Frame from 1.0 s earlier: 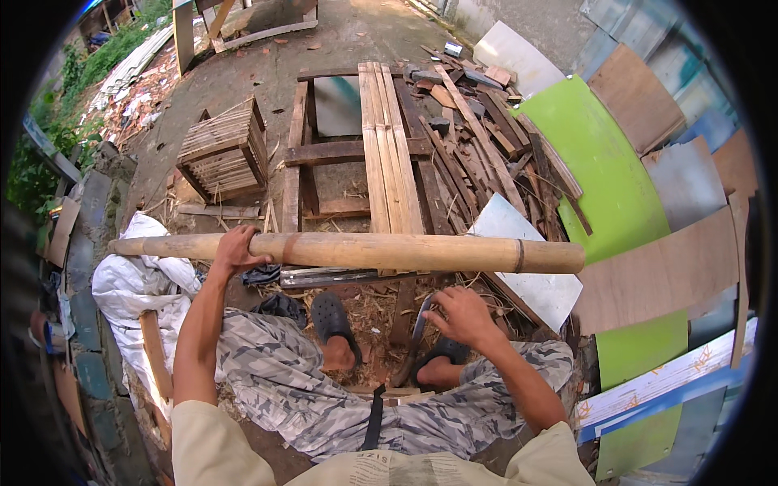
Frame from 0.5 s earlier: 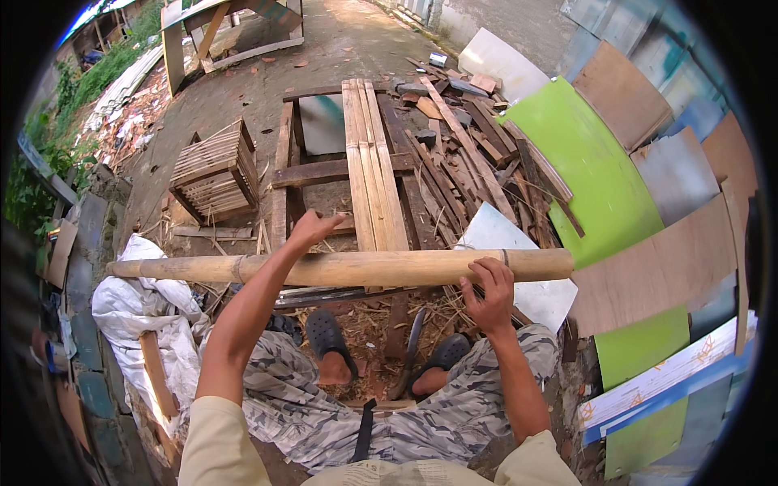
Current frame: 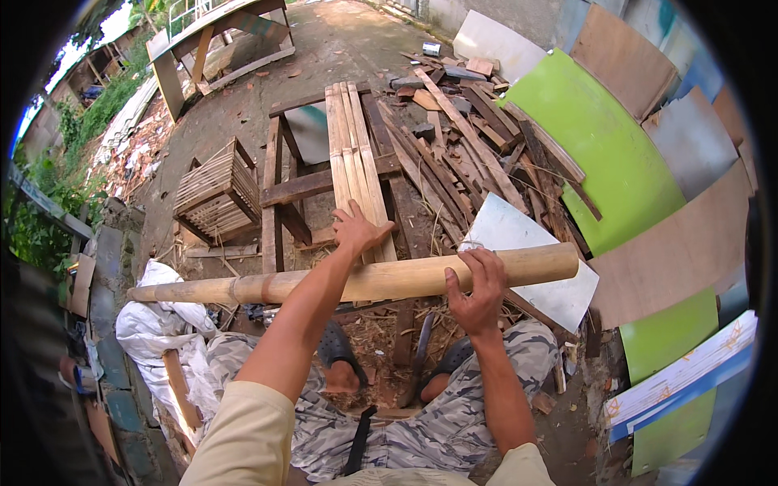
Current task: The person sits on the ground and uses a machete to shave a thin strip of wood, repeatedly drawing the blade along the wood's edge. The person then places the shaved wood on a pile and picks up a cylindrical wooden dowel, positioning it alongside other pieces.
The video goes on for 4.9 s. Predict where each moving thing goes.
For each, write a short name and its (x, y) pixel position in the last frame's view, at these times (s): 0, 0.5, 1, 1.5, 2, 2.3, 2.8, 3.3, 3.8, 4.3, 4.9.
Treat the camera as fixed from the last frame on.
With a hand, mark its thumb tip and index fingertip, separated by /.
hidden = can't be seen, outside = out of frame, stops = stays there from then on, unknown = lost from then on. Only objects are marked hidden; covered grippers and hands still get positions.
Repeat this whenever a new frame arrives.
thick bamboo pole: (359, 282) (374, 278) (366, 279) (350, 281) (341, 281) (345, 281) (340, 281) (329, 281) (321, 283) (332, 282) (337, 282)
wide bamboo slat: (339, 168) (343, 163) (341, 160) (341, 160) (328, 158) (328, 153) (311, 157) (296, 173) (300, 163) (324, 161) (326, 166)
left hand: (393, 227)/(348, 201) (386, 202)/(345, 179) (380, 189)/(341, 170) (356, 212)/(352, 217) (340, 199)/(337, 211) (340, 196)/(330, 208) (307, 194)/(323, 197) (291, 220)/(309, 225) (328, 218)/(315, 227) (347, 216)/(323, 215) (379, 220)/(365, 217)
right hand: (452, 271)/(464, 255) (453, 272)/(468, 255) (452, 273)/(466, 256) (458, 262)/(478, 243) (451, 254)/(474, 251) (454, 250)/(474, 247) stops

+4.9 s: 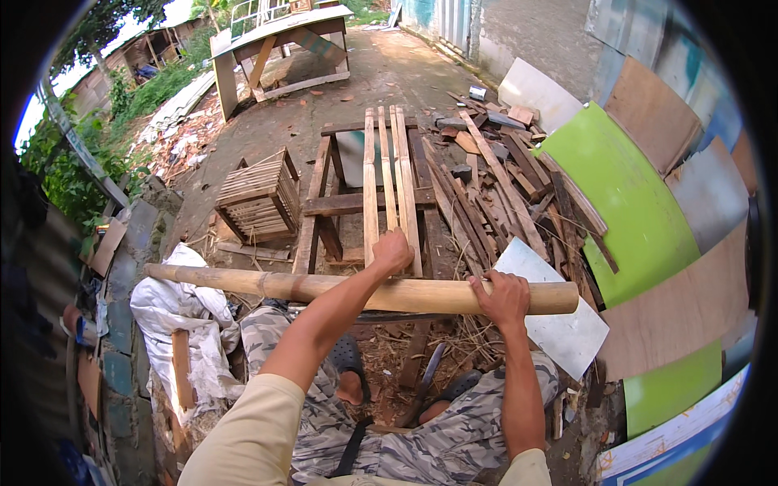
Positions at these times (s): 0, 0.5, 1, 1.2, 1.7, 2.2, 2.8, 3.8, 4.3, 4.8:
thick bamboo pole: (365, 293) (363, 292) (357, 291) (361, 291) (372, 292) (382, 293) (398, 292) (400, 290) (366, 289) (331, 287)
thin bamboo strip: (399, 183) (394, 183) (399, 182) (411, 171) (474, 199) (531, 242) (447, 290) (437, 306) (409, 309) (396, 305)
left hand: (411, 246)/(398, 242) (401, 224)/(396, 235) (404, 221)/(402, 228) (418, 243)/(413, 244) (463, 316)/(454, 309) (440, 301)/(443, 297) (336, 287)/(341, 286) (335, 302)/(340, 299) (334, 304)/(329, 302) (334, 293)/(337, 301)
right hand: (474, 279)/(489, 280) (472, 278)/(487, 279) (476, 277)/(489, 276) (482, 275)/(491, 270) (461, 292)/(474, 263) (561, 282)/(552, 264) (543, 285)/(520, 293) (580, 310)/(583, 303) (584, 309)/(589, 303) (592, 307)/(595, 299)

